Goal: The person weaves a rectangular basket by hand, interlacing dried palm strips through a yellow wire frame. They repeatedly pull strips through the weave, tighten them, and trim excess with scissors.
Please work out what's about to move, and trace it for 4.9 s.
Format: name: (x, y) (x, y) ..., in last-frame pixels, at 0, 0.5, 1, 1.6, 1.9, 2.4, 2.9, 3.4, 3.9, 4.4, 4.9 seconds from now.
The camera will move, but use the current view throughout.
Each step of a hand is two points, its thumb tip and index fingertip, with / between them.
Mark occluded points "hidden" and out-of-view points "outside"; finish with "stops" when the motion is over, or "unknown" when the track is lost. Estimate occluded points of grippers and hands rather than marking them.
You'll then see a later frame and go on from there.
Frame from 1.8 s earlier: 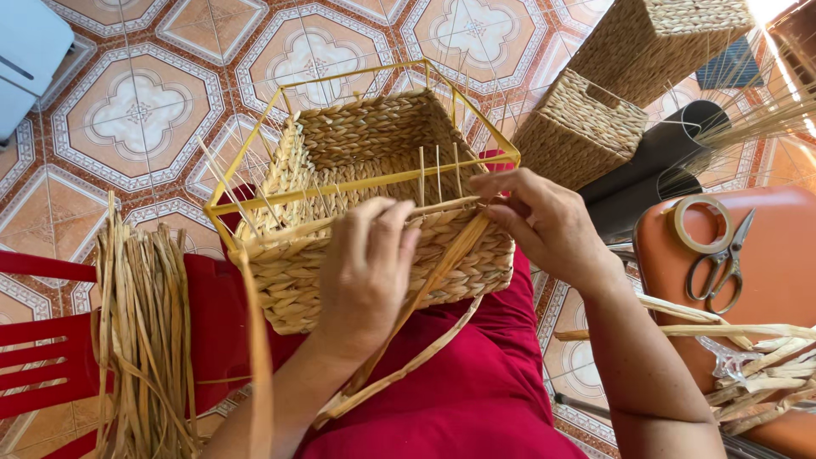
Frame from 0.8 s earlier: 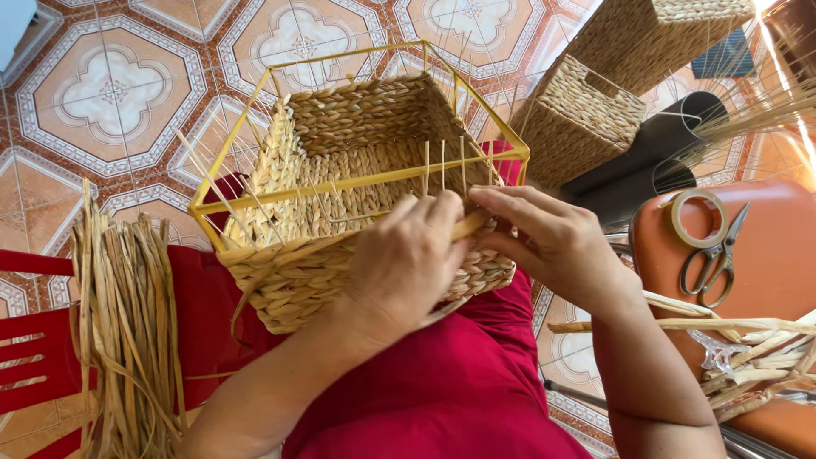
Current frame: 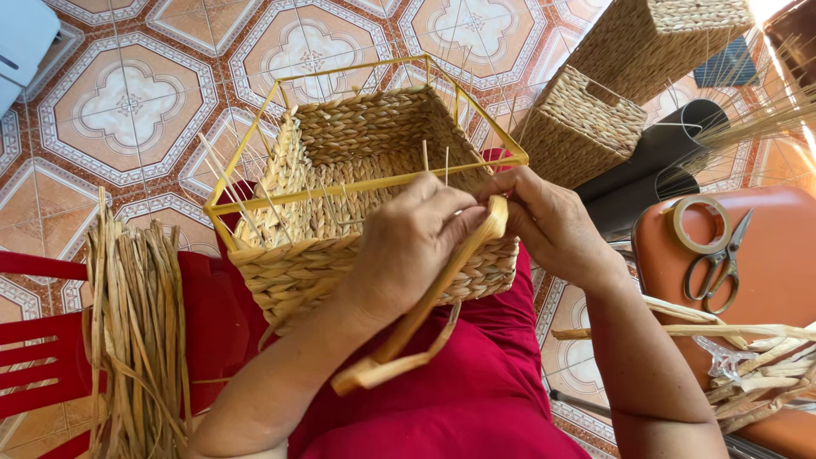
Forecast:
dried palm strip: (291, 306) (294, 309) (373, 333) (378, 329) (378, 329) (450, 244) (462, 237) (459, 232) (449, 223) (324, 200) (355, 288)
wide dried palm strip: (370, 363) (206, 381) (237, 350) (239, 314) (229, 318) (298, 301) (297, 297) (298, 298) (287, 289) (291, 311) (265, 346)
left hand: (482, 216)/(473, 200) (415, 271)/(395, 229) (353, 280)/(340, 282) (198, 282)/(229, 283) (365, 298)/(362, 298) (468, 258)/(441, 224) (444, 247)/(442, 232) (455, 233)/(444, 215) (427, 233)/(436, 217) (448, 256)/(439, 232) (462, 261)/(469, 247)
right hand: (498, 203)/(491, 189) (473, 205)/(465, 193) (468, 207)/(485, 201) (517, 221)/(519, 200) (515, 217)/(515, 205) (480, 213)/(488, 190) (467, 202)/(479, 190) (470, 197)/(479, 185) (483, 215)/(482, 194) (459, 214)/(464, 200) (458, 206)/(459, 194)

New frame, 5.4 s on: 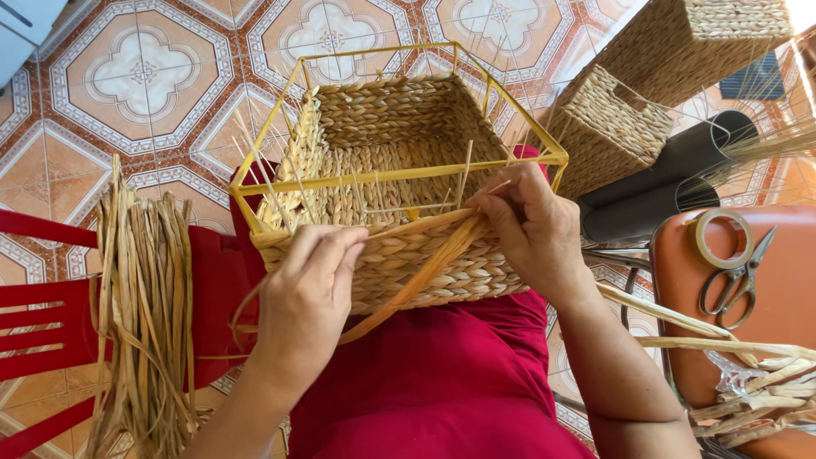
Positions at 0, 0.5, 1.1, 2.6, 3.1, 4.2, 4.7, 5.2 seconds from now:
woven basket with yellow wire frame: (395, 185) (392, 186) (411, 196) (389, 185) (398, 179) stops
dried palm strip: (363, 236) (413, 239) (405, 259) (405, 259) (316, 300) (319, 289) (323, 281) hidden
wide dried palm strip: (402, 297) (424, 255) (422, 294) (422, 294) (323, 325) (329, 310) (326, 316) (384, 260)
long dried palm strip: hidden hidden (123, 279) (268, 317) (287, 336) (301, 333) (291, 339) (302, 316)
left hand: (364, 246)/(359, 228) (404, 272)/(406, 241) (137, 273)/(140, 262) (370, 355)/(372, 298) (453, 257)/(452, 236) (474, 220)/(467, 210) (436, 248)/(444, 237) (374, 232)/(399, 247)
right hand: (487, 195)/(494, 187) (501, 228)/(494, 206) (577, 212)/(568, 201) (435, 331)/(451, 317) (496, 217)/(505, 206) (491, 261)/(494, 250) (491, 190)/(500, 186) (465, 233)/(466, 207)

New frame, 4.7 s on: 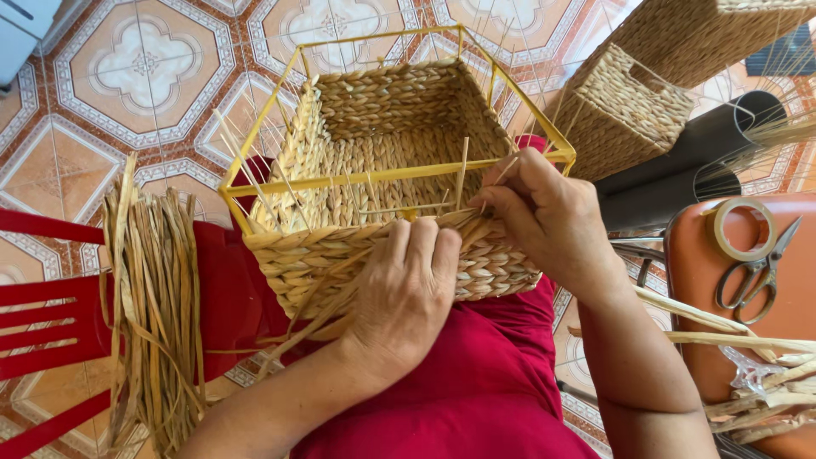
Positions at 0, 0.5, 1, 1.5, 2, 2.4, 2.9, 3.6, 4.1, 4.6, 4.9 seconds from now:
wide dried palm strip: (325, 316) (383, 260) (408, 246) (437, 255) (426, 277) (408, 259) (390, 302) (435, 328) (354, 320) (221, 345) (259, 320)
long dried palm strip: (287, 344) (295, 323) (368, 314) (304, 345) (241, 304) (216, 314) (217, 318) (217, 315) (226, 337) (175, 349) (255, 361)
left hand: (437, 247)/(444, 237) (367, 235)/(395, 250) (457, 210)/(464, 180) (419, 265)/(408, 230) (422, 307)/(375, 260) (405, 282)/(392, 273) (397, 221)/(424, 212) (449, 227)/(448, 208) (429, 297)/(438, 280) (325, 277)/(333, 259) (425, 285)/(426, 232)
right hand: (493, 186)/(503, 182) (466, 232)/(466, 205) (487, 202)/(493, 184) (467, 212)/(458, 201) (476, 207)/(485, 194) (456, 254)/(444, 217) (465, 216)/(463, 197) (481, 212)/(471, 202) (444, 211)/(438, 197) (447, 217)/(457, 216) (473, 214)/(480, 197)

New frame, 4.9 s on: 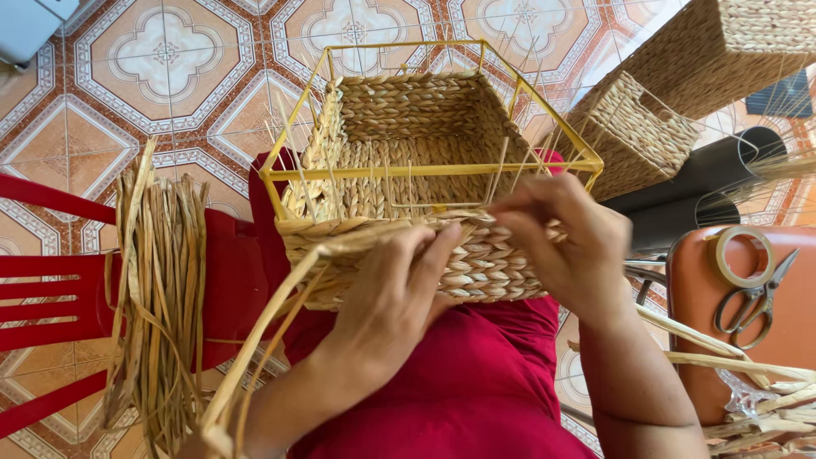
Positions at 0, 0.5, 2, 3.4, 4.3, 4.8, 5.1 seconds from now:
wide dried palm strip: (274, 306) (293, 329) (393, 321) (450, 282) (425, 321) (483, 203) (474, 203)
long dried palm strip: (274, 342) (262, 297) (238, 328) (261, 325) stops
left hand: (442, 283)/(451, 229) (164, 362)/(233, 392) (453, 245)/(454, 217) (470, 263)/(465, 242) (465, 255)/(458, 231) (454, 248)/(445, 220) (424, 247)/(422, 225)
right hand: (495, 218)/(503, 201) (451, 240)/(448, 216) (515, 224)/(487, 209) (459, 193)/(448, 200) (463, 195)/(443, 204) (466, 189)/(456, 193) (447, 162)/(447, 167)

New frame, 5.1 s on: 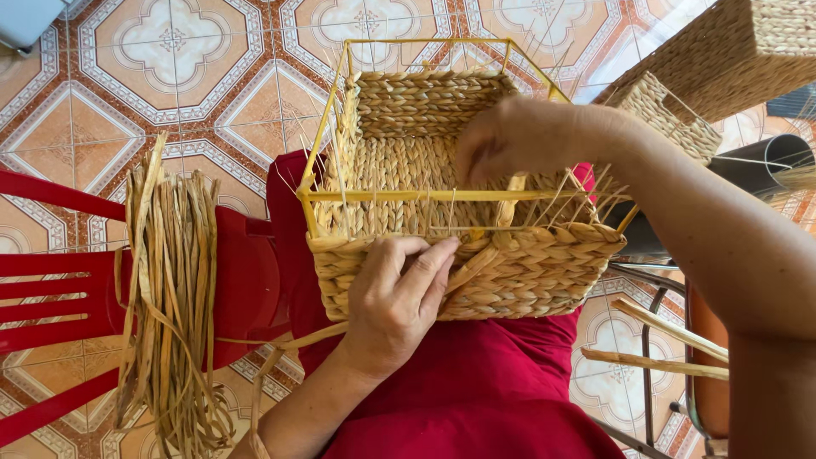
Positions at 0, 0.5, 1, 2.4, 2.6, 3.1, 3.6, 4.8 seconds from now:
long dried palm strip: (283, 346) (284, 342) (390, 370) (250, 339) (268, 277) (301, 269) (206, 333) (226, 254)
left hand: (451, 259)/(451, 238) (458, 255)/(443, 240) outside/(318, 455) (250, 333)/(300, 344) (263, 287)/(303, 289) (469, 291)/(431, 256) (362, 295)/(368, 265) (408, 243)/(397, 227)
right hand: (475, 170)/(472, 173) (457, 228)/(447, 230) (469, 219)/(442, 217) (484, 226)/(534, 204) (565, 215)/(575, 207) (544, 232)/(550, 215) (456, 262)/(456, 226) (455, 226)/(447, 212)

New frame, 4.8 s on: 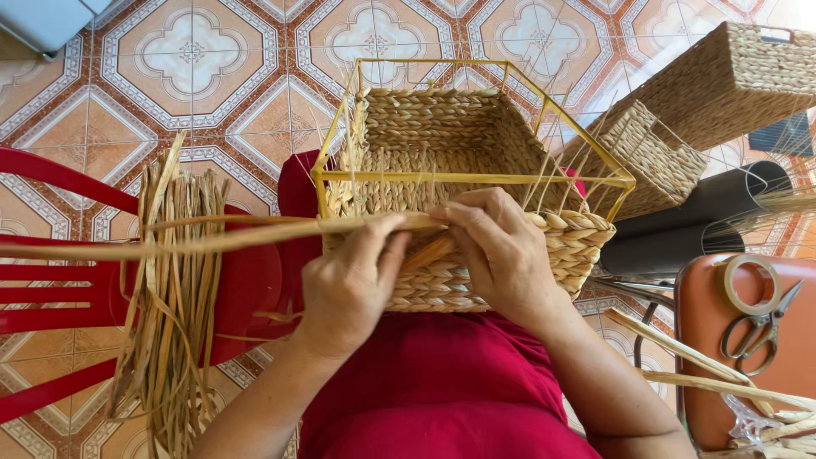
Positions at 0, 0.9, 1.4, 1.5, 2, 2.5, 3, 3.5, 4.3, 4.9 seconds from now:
long dried palm strip: (242, 237) (336, 221) (312, 249) (326, 266) (365, 340) (272, 237) (275, 242) (310, 229) (277, 102) (250, 247)
left hand: (412, 239)/(403, 222) (374, 273)/(363, 249) (428, 222)/(421, 208) (433, 223)/(424, 212) (445, 256)/(432, 237) (375, 239)/(352, 217) (416, 274)/(400, 243) (297, 256)/(278, 236) (417, 233)/(416, 231) (385, 283)/(365, 218)
right hand: (456, 224)/(450, 210) (435, 230)/(439, 213) (450, 216)/(454, 205) (453, 216)/(457, 203) (453, 209)/(451, 200) (437, 223)/(440, 217) (471, 216)/(477, 207) (408, 231)/(412, 212) (434, 208)/(435, 198) (417, 209)/(425, 207)

